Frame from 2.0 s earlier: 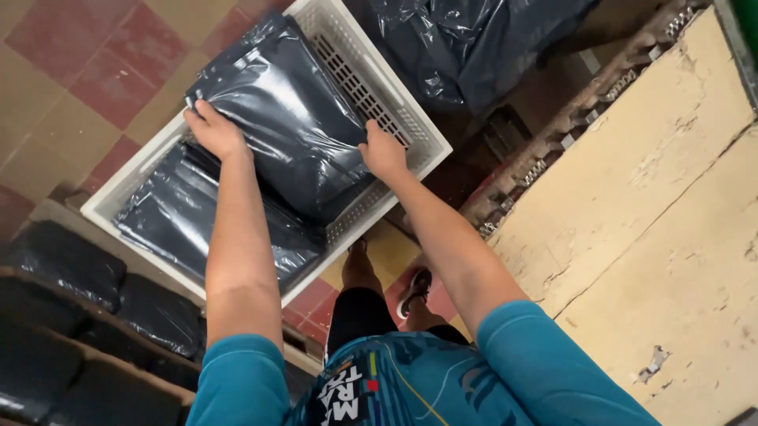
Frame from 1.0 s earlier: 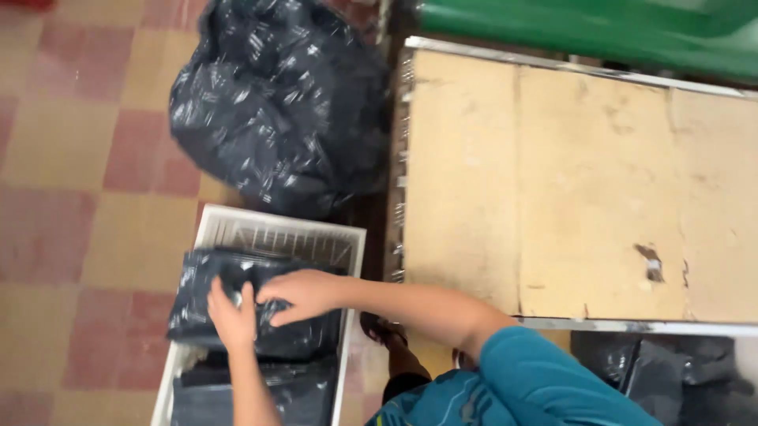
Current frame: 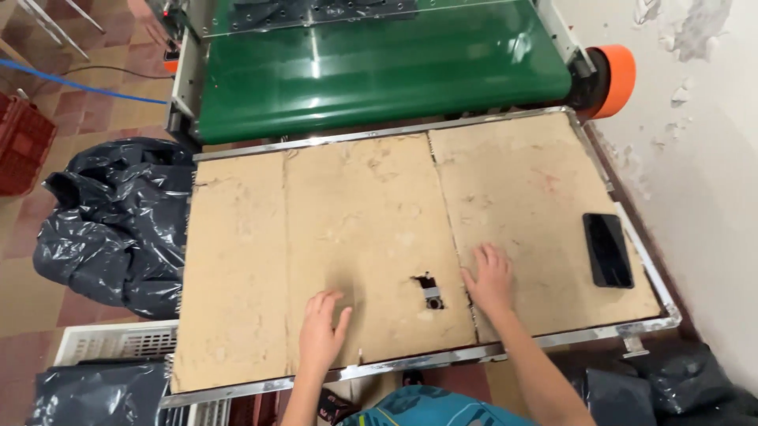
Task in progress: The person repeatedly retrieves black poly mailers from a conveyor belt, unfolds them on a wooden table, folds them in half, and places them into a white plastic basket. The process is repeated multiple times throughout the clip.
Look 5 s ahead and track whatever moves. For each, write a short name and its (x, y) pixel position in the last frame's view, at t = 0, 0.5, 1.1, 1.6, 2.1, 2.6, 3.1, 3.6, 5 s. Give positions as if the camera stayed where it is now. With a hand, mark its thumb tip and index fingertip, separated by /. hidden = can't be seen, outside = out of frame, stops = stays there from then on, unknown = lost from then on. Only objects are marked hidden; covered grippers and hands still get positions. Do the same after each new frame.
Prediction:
stack of flat black poly mailers: (322, 12) (322, 12) (322, 12) (322, 12) (322, 12) (322, 12) (328, 112) (330, 234) (329, 259)
left hand: (347, 308)/(342, 296) (350, 300)/(347, 292) (332, 291)/(331, 292) (328, 292)/(329, 295) (337, 267)/(336, 269) (322, 132)/(328, 138) (305, 142)/(317, 146) (299, 310)/(299, 322) (376, 342)/(380, 332)
right hand: (463, 268)/(475, 249) (468, 266)/(478, 247) (463, 266)/(475, 246) (460, 265)/(473, 245) (445, 254)/(467, 245) (444, 255)/(465, 246) (446, 253)/(465, 245) (487, 272)/(472, 260) (487, 411)/(488, 407)

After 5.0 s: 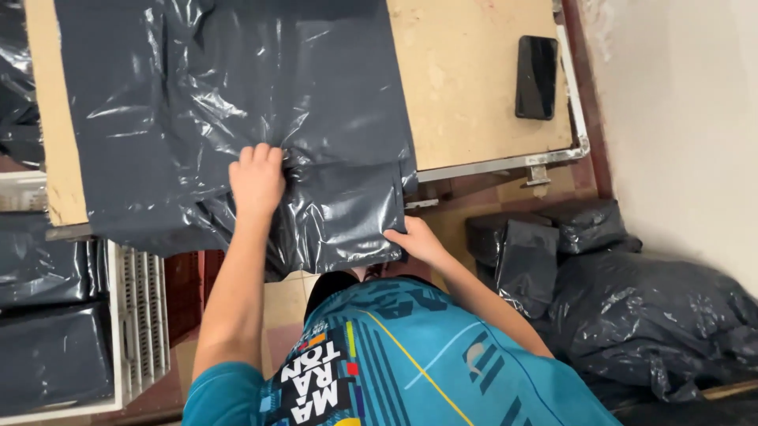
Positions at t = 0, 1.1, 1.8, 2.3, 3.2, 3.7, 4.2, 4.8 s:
stack of flat black poly mailers: (237, 101) (239, 48) (250, 78) (250, 78) (274, 61) (268, 70) outside outside
left hand: (274, 173)/(276, 162) (279, 114)/(259, 86) (276, 111)/(259, 90) (295, 152)/(270, 129) (274, 254)/(249, 233) (248, 354)/(243, 335) (250, 372)/(246, 350) (239, 353)/(233, 336)
right hand: (384, 234)/(386, 232) outside outside (446, 2)/outside (379, 161)/(378, 136) (331, 244)/(330, 239) (345, 237)/(331, 231) (328, 106)/(331, 106)

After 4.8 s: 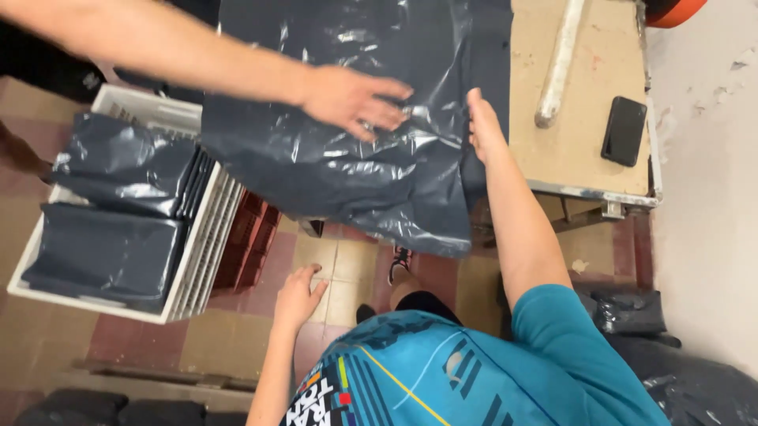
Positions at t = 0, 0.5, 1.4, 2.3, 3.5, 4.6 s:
single black poly mailer: (349, 106) (359, 57) (384, 22) (376, 39) (367, 121) outside
left hand: (325, 281)/(320, 267) (335, 187)/(329, 181) (371, 134)/(359, 124) (384, 128)/(369, 109) (298, 222)/(299, 218) (362, 105)/(364, 105)
right hand: (473, 92)/(464, 99) (452, 20)/(469, 17) outside (439, 90)/(442, 68) (491, 138)/(508, 132) outside

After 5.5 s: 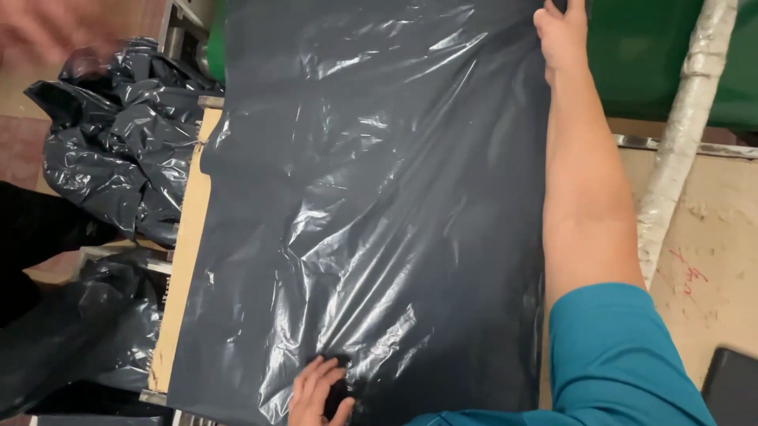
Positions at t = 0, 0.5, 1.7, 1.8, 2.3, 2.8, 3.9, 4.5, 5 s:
single black poly mailer: (379, 201) (351, 235) (320, 374) (320, 360) (331, 355) hidden hidden hidden hidden
single black poly mailer: (77, 337) (77, 337) (77, 337) (77, 337) (77, 337) (77, 337) (77, 337) (281, 296) (232, 319)
left hand: (353, 398)/(345, 371) (344, 407)/(332, 368) outside outside outside outside outside outside outside
right hand: (540, 21)/outside (416, 248)/(405, 226) outside outside outside outside outside (412, 356)/(426, 343) (363, 393)/(372, 372)

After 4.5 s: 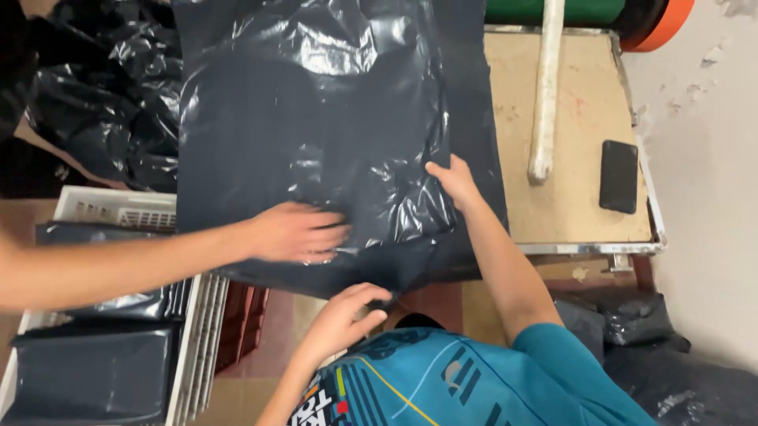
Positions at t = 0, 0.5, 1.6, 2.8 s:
single black poly mailer: (314, 136) (306, 87) (283, 69) (204, 85)
left hand: (383, 313)/(391, 295) (413, 200)/(407, 174) (318, 134)/(321, 137) outside
right hand: (424, 164)/(430, 162) (405, 137)/(408, 127) (377, 27)/outside outside

